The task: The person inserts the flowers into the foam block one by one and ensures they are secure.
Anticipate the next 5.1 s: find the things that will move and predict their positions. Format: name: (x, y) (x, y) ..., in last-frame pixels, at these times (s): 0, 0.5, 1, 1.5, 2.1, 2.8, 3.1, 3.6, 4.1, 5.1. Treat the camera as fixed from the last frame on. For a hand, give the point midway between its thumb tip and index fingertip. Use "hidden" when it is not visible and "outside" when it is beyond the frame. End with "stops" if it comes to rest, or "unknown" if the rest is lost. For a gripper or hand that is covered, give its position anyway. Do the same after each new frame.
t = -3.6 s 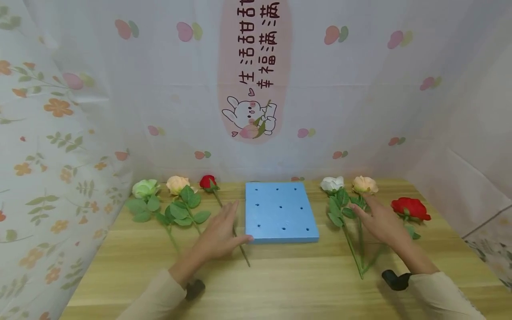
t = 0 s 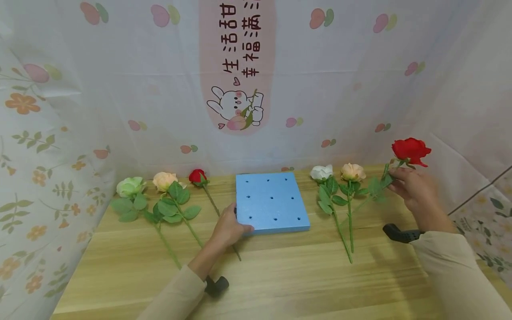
large red rose: (410, 153) (391, 128) (369, 120) (350, 113) (325, 110) (314, 109) (314, 109) (323, 110) (328, 110) (329, 110)
right hand: (394, 169) (374, 144) (353, 135) (337, 126) (317, 126) (309, 127) (308, 126) (316, 128) (320, 129) (350, 141)

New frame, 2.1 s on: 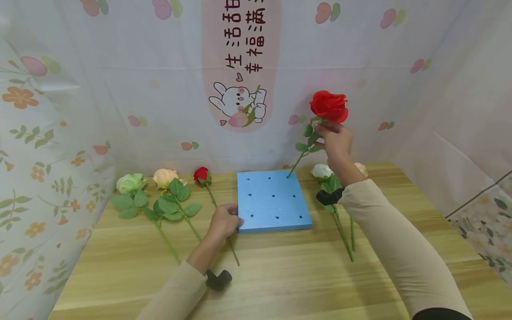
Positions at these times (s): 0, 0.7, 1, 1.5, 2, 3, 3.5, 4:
large red rose: (329, 108) (317, 107) (317, 106) (326, 108) (331, 108) stops
right hand: (321, 124) (312, 124) (312, 124) (319, 126) (323, 127) (354, 140) (363, 160) (358, 179)

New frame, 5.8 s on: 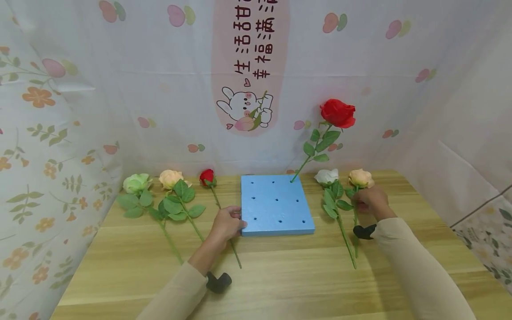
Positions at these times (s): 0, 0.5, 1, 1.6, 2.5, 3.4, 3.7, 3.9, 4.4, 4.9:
peach rose: (360, 180) (368, 176) (388, 158) (399, 132) (381, 105) (329, 110) (323, 110) (320, 111) stops
right hand: (359, 198) (367, 195) (380, 180) (382, 157) (351, 137) (311, 139) (307, 140) (305, 140) stops

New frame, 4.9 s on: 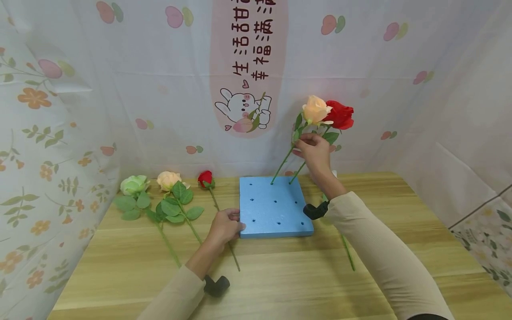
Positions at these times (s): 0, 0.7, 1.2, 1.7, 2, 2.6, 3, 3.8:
right hand: (300, 139) (298, 143) (296, 143) (302, 143) (311, 145) (335, 157) (342, 166) (343, 191)

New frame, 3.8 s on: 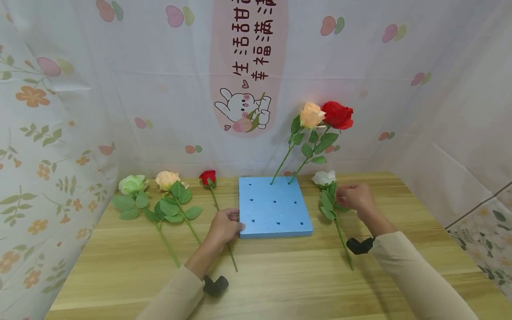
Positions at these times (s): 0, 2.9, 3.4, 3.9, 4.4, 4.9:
white rose: (324, 180) hidden hidden hidden (313, 117) (291, 112)

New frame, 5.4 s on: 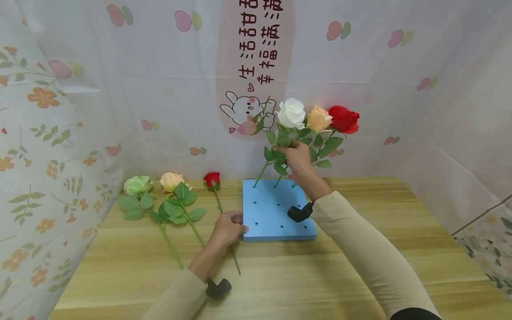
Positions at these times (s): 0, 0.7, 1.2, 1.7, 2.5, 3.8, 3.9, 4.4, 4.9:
small red rosebud: (212, 180) (212, 180) (212, 180) (212, 180) (212, 180) (213, 180) (212, 180) (213, 163) (208, 133)
left hand: (248, 223) (248, 223) (248, 223) (243, 219) (219, 204) (219, 209) (218, 209) (224, 197) (234, 170)
right hand: (278, 143) (276, 144) (289, 150) (299, 159) (314, 197) (313, 220) stops

